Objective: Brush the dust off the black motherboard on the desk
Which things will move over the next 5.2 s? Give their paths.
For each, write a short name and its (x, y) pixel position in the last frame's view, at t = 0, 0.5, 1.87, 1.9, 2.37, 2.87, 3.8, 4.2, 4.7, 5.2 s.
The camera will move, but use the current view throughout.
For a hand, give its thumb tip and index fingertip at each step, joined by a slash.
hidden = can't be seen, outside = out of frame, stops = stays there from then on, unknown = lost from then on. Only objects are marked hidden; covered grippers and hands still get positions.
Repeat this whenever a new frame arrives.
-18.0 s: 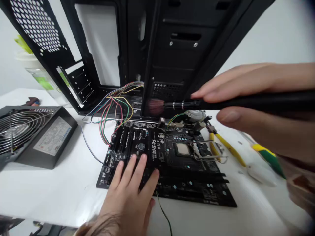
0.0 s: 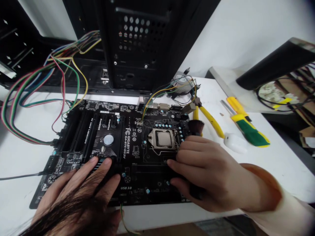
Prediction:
black makeup brush: (196, 161) (194, 163) hidden hidden (155, 142) (146, 150) (284, 174) (238, 190) (240, 196) hidden
left hand: (110, 200)/(119, 170) (109, 202)/(114, 172) (100, 206)/(105, 187) (96, 206)/(102, 188) (98, 195)/(96, 175) (96, 192)/(59, 169) (131, 220)/(133, 167) (119, 199)/(137, 166) (120, 207)/(139, 175) (120, 204)/(114, 160)
right hand: (174, 174)/(172, 174) (170, 172)/(176, 181) unknown

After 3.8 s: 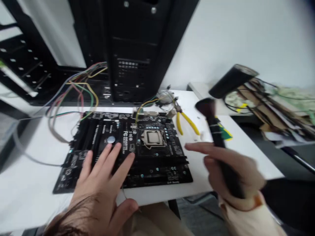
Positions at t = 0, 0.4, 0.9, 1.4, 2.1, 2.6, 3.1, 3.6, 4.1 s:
black makeup brush: (220, 147) (205, 166) (208, 171) (243, 164) (200, 163) (233, 163) (252, 160) (293, 220) (275, 209)
left hand: (134, 192)/(134, 155) (124, 181)/(136, 154) (125, 188)/(138, 161) (125, 181)/(122, 147) (126, 184)/(121, 151) (125, 184)/(121, 149) (125, 182)/(124, 148) (126, 179)/(124, 149) (126, 178)/(124, 148)
right hand: (203, 164)/(198, 159) (186, 180)/(188, 163) (190, 178)/(190, 168) (275, 199)/(253, 167) (178, 161)/(180, 170) (204, 155)/(202, 158) (231, 157)/(231, 163) (247, 194)/(237, 189) (236, 197)/(231, 196)

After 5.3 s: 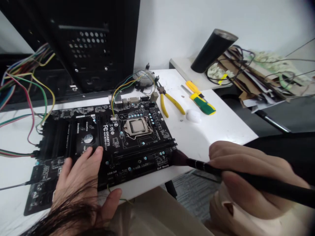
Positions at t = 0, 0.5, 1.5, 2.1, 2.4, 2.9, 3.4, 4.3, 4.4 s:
black makeup brush: (241, 178) (200, 168) (120, 179) (53, 113) (50, 106) (14, 98) (39, 166) (74, 181) (85, 166)
left hand: (110, 182)/(99, 150) (110, 184)/(101, 151) (48, 212)/(53, 195) (66, 201)/(60, 190) (65, 205)/(60, 189) (60, 212)/(56, 194) (57, 214)/(57, 200) stops
right hand: (219, 164)/(207, 167) (174, 165)/(170, 170) (106, 179)/(96, 169) (37, 127)/(46, 128) (43, 120)/(47, 122) (3, 116)/(17, 123) (18, 160)/(43, 162) (58, 190)/(64, 191) (64, 181)/(72, 188)

